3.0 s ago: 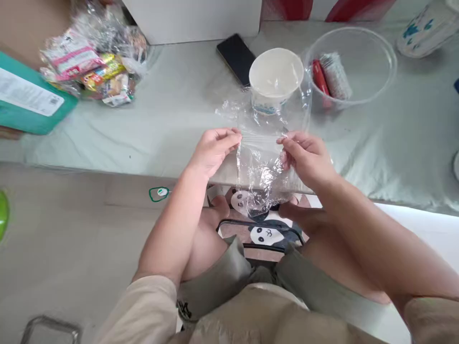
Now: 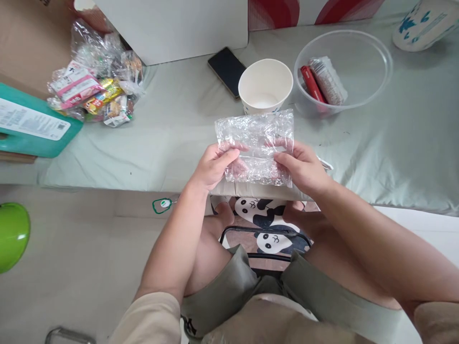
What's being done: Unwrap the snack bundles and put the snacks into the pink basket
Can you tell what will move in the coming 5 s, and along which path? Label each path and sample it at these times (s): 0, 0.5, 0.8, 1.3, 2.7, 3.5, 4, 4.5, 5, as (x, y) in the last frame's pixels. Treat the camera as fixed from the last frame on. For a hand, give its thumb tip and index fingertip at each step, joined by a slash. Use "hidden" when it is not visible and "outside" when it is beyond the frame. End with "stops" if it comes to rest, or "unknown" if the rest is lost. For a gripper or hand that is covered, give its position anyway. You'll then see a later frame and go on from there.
clear plastic wrap: (255, 147) (256, 163) (259, 174) (262, 164) (274, 68) (265, 97) stops
pink and brown snack packets: (75, 83) (75, 83) (75, 83) (75, 83) (75, 83) (75, 83) (75, 83) (121, 110) (161, 132)
pile of wrapped snack bundles: (105, 91) (105, 91) (105, 91) (105, 91) (105, 91) (105, 91) (104, 101) (138, 119) (169, 135)
left hand: (245, 153)/(246, 151) (237, 150)/(234, 150) (245, 177)/(256, 155) (260, 162)/(263, 155) (242, 133)/(235, 126) (185, 127)/(187, 132) (123, 130)/(140, 137) (108, 129)/(125, 135) (96, 145)/(100, 152)
right hand: (266, 157)/(269, 152) (274, 148)/(275, 169) (267, 166)/(270, 147) (261, 171)/(267, 177) (291, 71)/(286, 59) (210, 87)/(212, 86) (41, 82)/(35, 63) unknown

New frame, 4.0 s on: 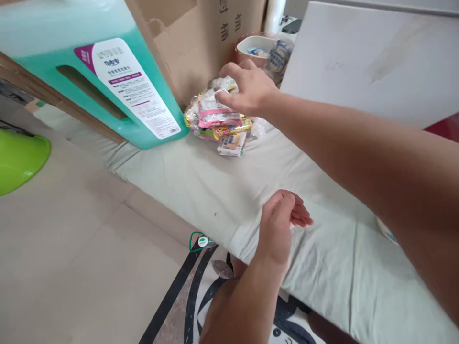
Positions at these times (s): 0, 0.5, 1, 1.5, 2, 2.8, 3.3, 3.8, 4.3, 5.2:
pink and brown snack packets: (217, 110) (241, 143) (264, 177) (275, 190) (312, 200) outside outside (458, 297) outside outside
clear plastic wrap: hidden hidden hidden hidden (315, 196) outside outside outside outside outside
pile of wrapped snack bundles: (229, 124) (248, 153) (265, 180) (304, 192) stops
left hand: (295, 197)/(300, 207) (264, 177)/(271, 187) (244, 188)/(237, 194) (273, 196)/(260, 179) (326, 209)/(321, 182) outside outside outside outside outside

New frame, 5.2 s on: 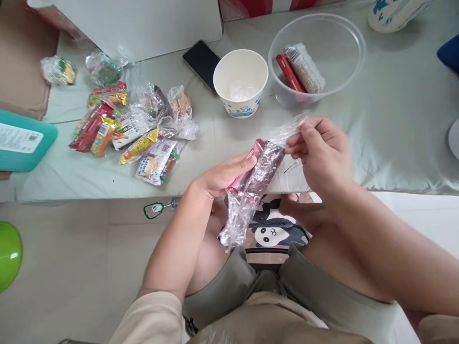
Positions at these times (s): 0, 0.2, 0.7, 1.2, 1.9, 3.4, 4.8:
pink and brown snack packets: (257, 170) (253, 151) (234, 139) (251, 149) (269, 142) (333, 53) (333, 53)
clear plastic wrap: (255, 182) (259, 148) (259, 137) (252, 181) (249, 143) (266, 150) (267, 184)
left hand: (259, 154)/(271, 152) (255, 141)/(262, 130) (220, 130)/(239, 131) (241, 133)/(249, 132) (232, 142)/(224, 150) (236, 151)/(223, 133) (257, 176)/(251, 150)
right hand: (303, 121)/(297, 129) (265, 154)/(276, 136) (291, 138)/(301, 129) (261, 162)/(266, 145) (261, 145)/(266, 133) (319, 98)/(306, 111) (305, 205)/(309, 214)

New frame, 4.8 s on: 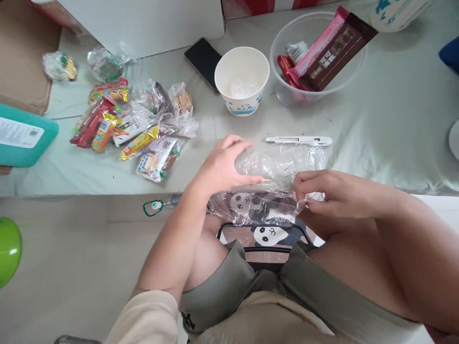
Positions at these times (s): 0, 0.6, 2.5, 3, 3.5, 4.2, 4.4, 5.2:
clear plastic wrap: (267, 182) (256, 174) (270, 169) (272, 168) (267, 165) (273, 165) (275, 162) (279, 171)
left hand: (257, 174)/(251, 148) (199, 122)/(203, 133) (226, 170)/(219, 153) (231, 166)/(220, 150) (226, 140)/(223, 137) (227, 143)/(222, 137) (265, 189)/(265, 178) (245, 192)/(251, 196)
right hand: (304, 203)/(308, 212) (309, 199)/(314, 202) unknown

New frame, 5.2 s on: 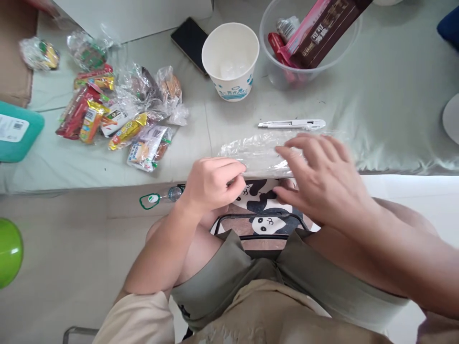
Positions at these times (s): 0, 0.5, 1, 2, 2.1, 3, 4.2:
clear plastic wrap: (271, 156) (291, 177) (282, 142) (267, 132) (269, 128) (257, 134) (267, 138)
left hand: (236, 177)/(243, 181) (232, 187)/(258, 162) (264, 169)/(244, 174) (247, 150)/(230, 110) (241, 143)/(226, 114) (238, 159)/(243, 137) (250, 153)/(246, 147)
right hand: (280, 178)/(275, 160) (276, 174)/(284, 175) (277, 135)/(284, 145) (288, 118)/(293, 115) (284, 132)/(299, 100) (272, 158)/(267, 125) (265, 147)/(275, 150)

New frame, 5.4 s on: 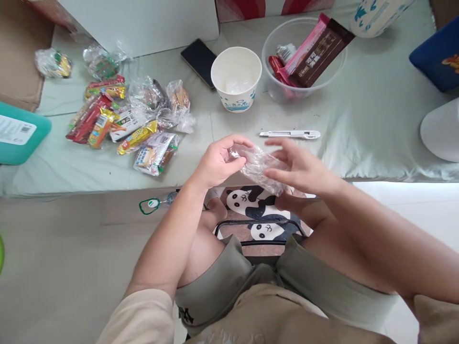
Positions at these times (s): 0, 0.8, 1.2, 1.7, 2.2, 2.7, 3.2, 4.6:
clear plastic wrap: (258, 166) (258, 143) (230, 101) (232, 94) (234, 89) (236, 85) stops
small white wrapped snack bundle: (185, 122) (185, 122) hidden hidden hidden hidden (173, 119) (201, 133)
left hand: (245, 162)/(252, 148) (254, 151)/(252, 138) (233, 100)/(224, 98) (223, 71)/(233, 60) (221, 84)/(237, 90) (183, 102)/(192, 106) (201, 138)/(199, 131) (204, 133)/(202, 137)
right hand: (263, 173)/(263, 157) (255, 150)/(266, 130) (262, 110)/(270, 105) (258, 110)/(263, 106) (246, 115)/(251, 111) (218, 134)/(220, 132) (205, 142)/(205, 138) (206, 114)/(215, 128)

